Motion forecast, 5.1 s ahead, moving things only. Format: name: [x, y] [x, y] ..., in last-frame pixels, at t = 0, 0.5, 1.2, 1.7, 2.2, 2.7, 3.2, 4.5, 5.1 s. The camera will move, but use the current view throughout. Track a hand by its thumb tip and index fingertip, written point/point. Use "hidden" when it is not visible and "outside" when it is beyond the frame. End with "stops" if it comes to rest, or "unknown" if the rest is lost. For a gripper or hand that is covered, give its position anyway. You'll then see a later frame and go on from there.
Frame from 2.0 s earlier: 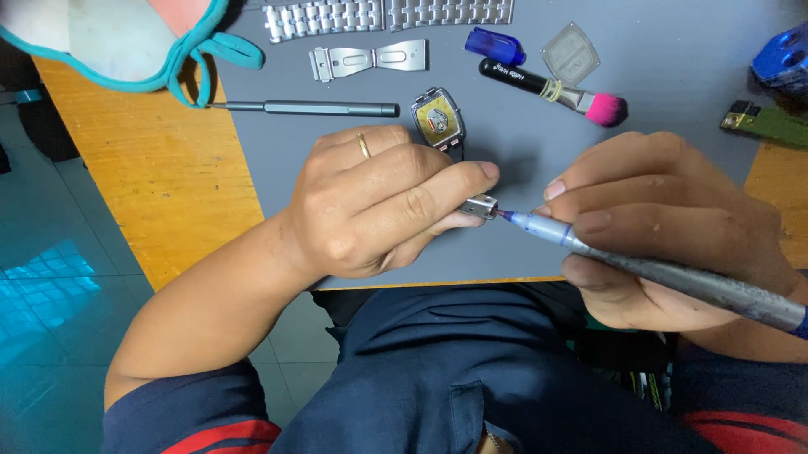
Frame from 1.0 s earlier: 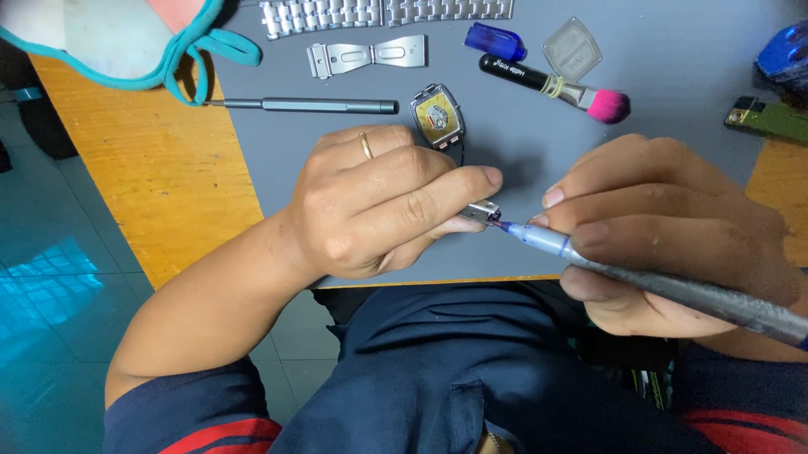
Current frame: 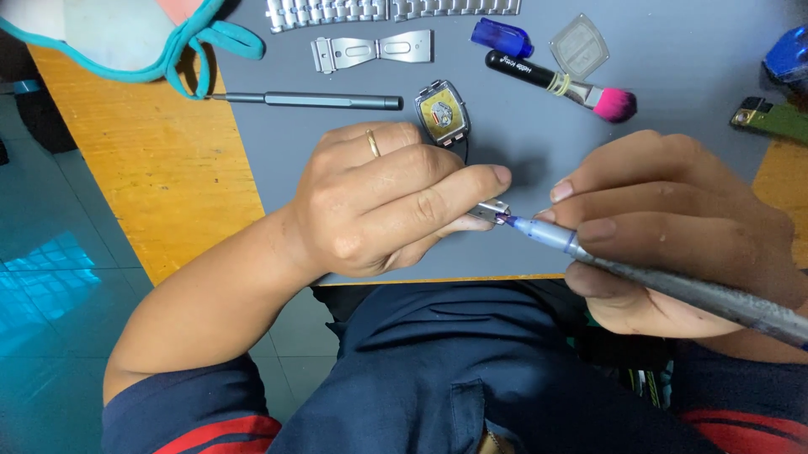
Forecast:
blue and silver marker pen: [656, 280] [656, 274] [651, 281] [645, 290] [643, 295] [629, 255] [601, 264] [563, 255] [692, 261]
steel nail clipper: [487, 209] [485, 204] [485, 209] [484, 208] [479, 213] [442, 216] [445, 217] [437, 218] [473, 239]
small purple-inked button battery: [501, 217] [498, 212] [498, 216] [497, 216] [493, 220] [498, 221] hidden hidden [487, 245]
left hand: [481, 214]/[501, 171] [477, 212]/[497, 168] [475, 214]/[494, 170] [479, 213]/[497, 171] [469, 216]/[492, 174] [482, 239]/[509, 218] [487, 241]/[515, 225] [478, 242]/[510, 225] [470, 231]/[489, 201]
right hand: [571, 258]/[585, 220] [569, 245]/[586, 214] [569, 267]/[580, 221] [566, 282]/[579, 236] [565, 285]/[579, 240] [523, 249]/[581, 248] [513, 253]/[546, 254] [530, 265]/[517, 253] [648, 280]/[657, 248]

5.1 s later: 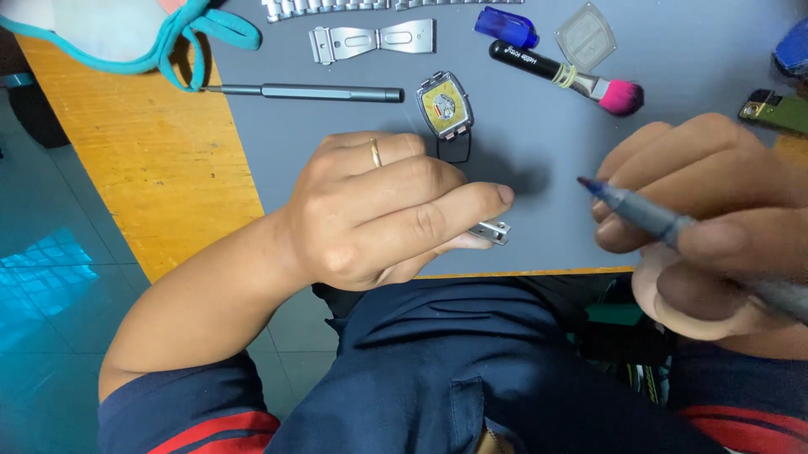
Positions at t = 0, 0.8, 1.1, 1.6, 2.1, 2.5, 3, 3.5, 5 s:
blue and silver marker pen: [720, 252] [678, 280] [678, 280] [672, 295] [646, 326] [646, 327] [670, 319] [673, 309] [671, 301]
steel nail clipper: [485, 230] [491, 227] [492, 229] [492, 228] [483, 225] [484, 227] [486, 239] [488, 245] [493, 256]
small purple-inked button battery: [500, 236] [505, 234] [504, 234] [505, 235] [500, 231] [500, 233] [500, 248] [502, 252] [503, 263]
left hand: [483, 222]/[501, 190] [448, 196]/[509, 187] [456, 198]/[509, 186] [474, 212]/[509, 189] [488, 229]/[507, 184] [488, 229]/[504, 188] [472, 237]/[509, 199] [470, 236]/[509, 208] [455, 234]/[513, 217]
right hand: [668, 273]/[684, 238] [606, 279]/[594, 240] [598, 280]/[590, 242] [585, 299]/[585, 254] [570, 304]/[575, 266] [564, 299]/[579, 270] [573, 304]/[580, 266] [582, 307]/[585, 267] [590, 302]/[580, 269]

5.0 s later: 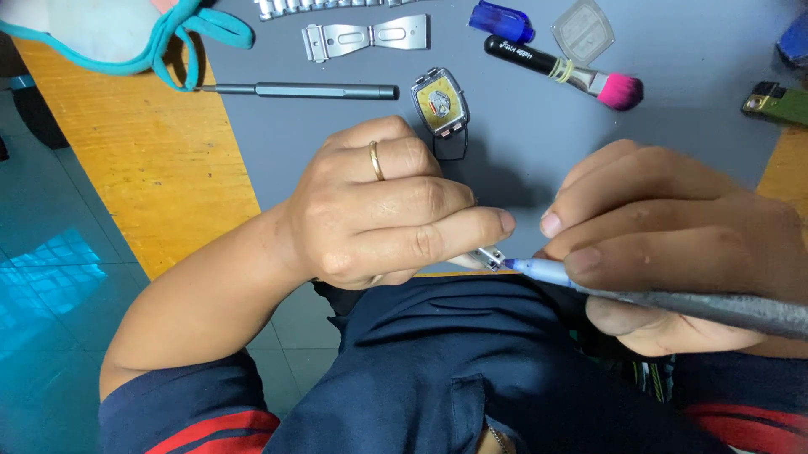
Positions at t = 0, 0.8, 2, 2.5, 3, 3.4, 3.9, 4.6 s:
blue and silver marker pen: [669, 300] [627, 365] [667, 206] [664, 204] [653, 192] [644, 197] [652, 217] [649, 339]
steel nail clipper: [486, 255] [479, 243] [479, 260] [479, 261] [476, 269] [476, 286] [469, 273] [466, 233]
small purple-inked button battery: [496, 262] [493, 250] [493, 273] [493, 273] [492, 282] [489, 297] [482, 283] [484, 241]
left hand: [446, 233]/[508, 215] [481, 246]/[507, 206] [468, 268]/[516, 240] [471, 271]/[514, 243] [477, 282]/[513, 265] [477, 301]/[512, 286] [470, 293]/[507, 276] [469, 250]/[499, 210]
right hand: [587, 300]/[576, 268] [566, 318]/[578, 302] [644, 224]/[595, 200] [623, 227]/[582, 209] [605, 233]/[562, 220] [588, 243]/[547, 234] [609, 247]/[557, 230] [591, 333]/[595, 292]

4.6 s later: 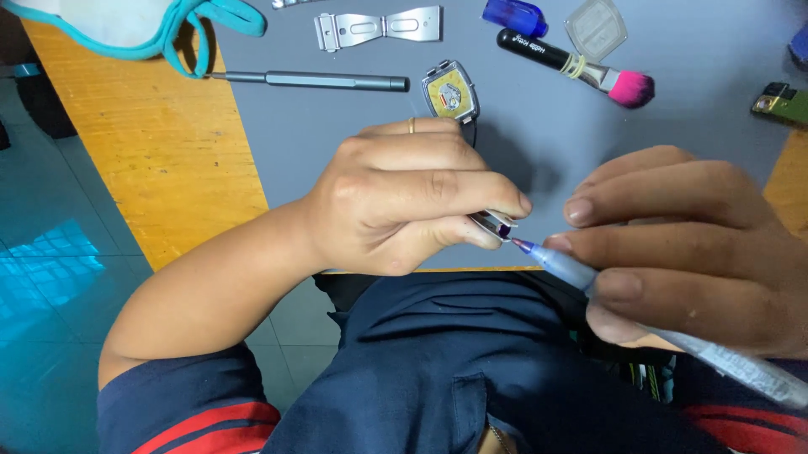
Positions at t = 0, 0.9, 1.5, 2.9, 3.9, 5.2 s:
blue and silver marker pen: [669, 330] [732, 293] [610, 223] [503, 103] [609, 42] [728, 209]
steel nail clipper: [486, 222] [493, 187] [453, 196] [407, 149] hidden [296, 185]
blue pen cap: [514, 16] [514, 16] [514, 16] [514, 16] [514, 16] [497, 126]
small purple-inked button battery: [504, 231] [512, 191] hidden hidden [457, 101] [457, 101]
left hand: [491, 238]/[519, 200] [497, 194]/[510, 158] [496, 220]/[530, 202] [413, 159]/[370, 150] [419, 99]/[367, 107] [492, 132]/[520, 96]
right hand: [608, 325]/[615, 282] [627, 278]/[680, 255] [543, 226]/[544, 221] [469, 100]/[458, 99] [568, 20]/outside [625, 212]/[619, 145]

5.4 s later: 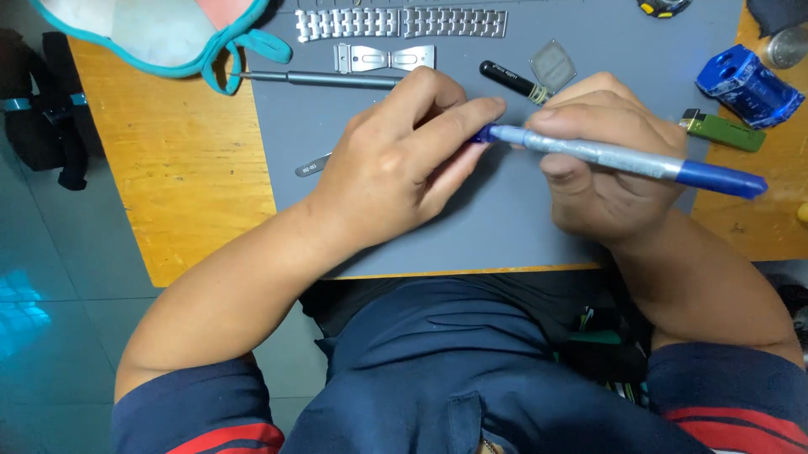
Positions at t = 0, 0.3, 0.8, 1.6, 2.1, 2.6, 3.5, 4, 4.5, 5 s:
blue and silver marker pen: [625, 159] [583, 152] [581, 137] [676, 51] stops
steel nail clipper: [322, 161] [322, 161] [322, 161] [357, 99] [332, 130] stops
watch case with yellow interior: [439, 104] [439, 104] [439, 104] [439, 104] [443, 116] [467, 150] [473, 141] [476, 142] [479, 144] [473, 136]
blue pen cap: [481, 134] [489, 148] [495, 143] [670, 111] stops
small purple-inked button battery: [443, 118] [443, 118] [443, 118] [443, 118] hidden hidden [486, 136] hidden hidden hidden
left hand: [479, 136]/[494, 100] [478, 159]/[489, 118] [492, 181]/[470, 116] [353, 136]/[345, 133] [420, 102]/[409, 82] [457, 124]/[484, 83] [461, 113]/[495, 104] [457, 107]/[494, 109] [452, 112]/[489, 102] [448, 108]/[485, 111]
right hand: [548, 158]/[540, 119] [503, 165]/[501, 130] [527, 138]/[519, 118] [506, 148]/[543, 74] [436, 125]/[445, 67] [482, 149]/[477, 128] [479, 142]/[494, 115] [484, 142]/[484, 117] [490, 142]/[480, 123] [480, 140]/[469, 113]

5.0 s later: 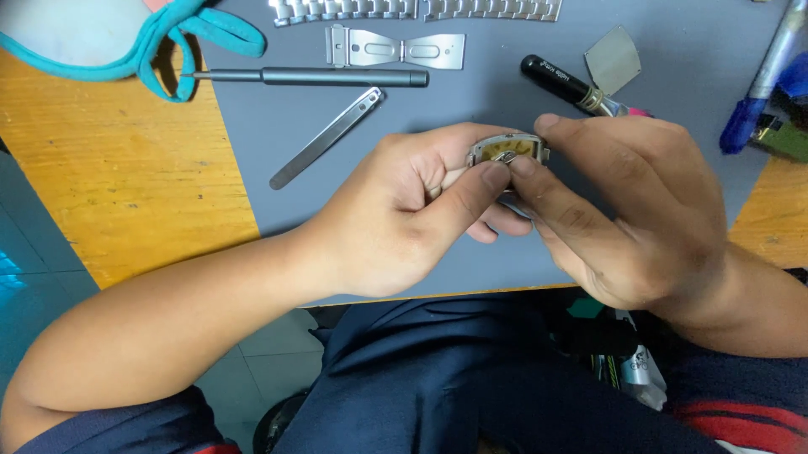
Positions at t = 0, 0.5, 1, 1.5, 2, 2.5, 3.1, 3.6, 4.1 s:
watch case with yellow interior: [508, 159] [514, 175] [496, 166] [459, 129] [439, 94] [418, 69] [483, 167] [490, 202] [492, 200]
steel watch case back: [612, 59] [612, 59] [612, 59] [612, 59] [612, 59] [612, 59] [625, 123] [500, 202] [498, 205]
black rubber gasket: hidden hidden hidden [493, 188] [494, 175] [513, 165] [513, 165] hidden hidden
small purple-inked button battery: hidden [529, 177] [522, 176] [498, 149] [471, 120] [440, 86] [490, 206] hidden hidden
left hand: [503, 170]/[545, 160] [511, 182]/[558, 154] [519, 187]/[546, 161] [486, 147]/[501, 126] [455, 107]/[490, 87] [418, 90]/[460, 18] [475, 142]/[549, 161] [478, 143]/[444, 255] [506, 240]/[488, 250]
right hand: [529, 188]/[520, 158] [565, 201]/[551, 177] [649, 157]/[649, 148] [484, 186]/[506, 167] [496, 176]/[497, 157] [704, 71]/[707, 10] [652, 106]/[625, 74] [506, 201]/[503, 173] [513, 210]/[503, 159]

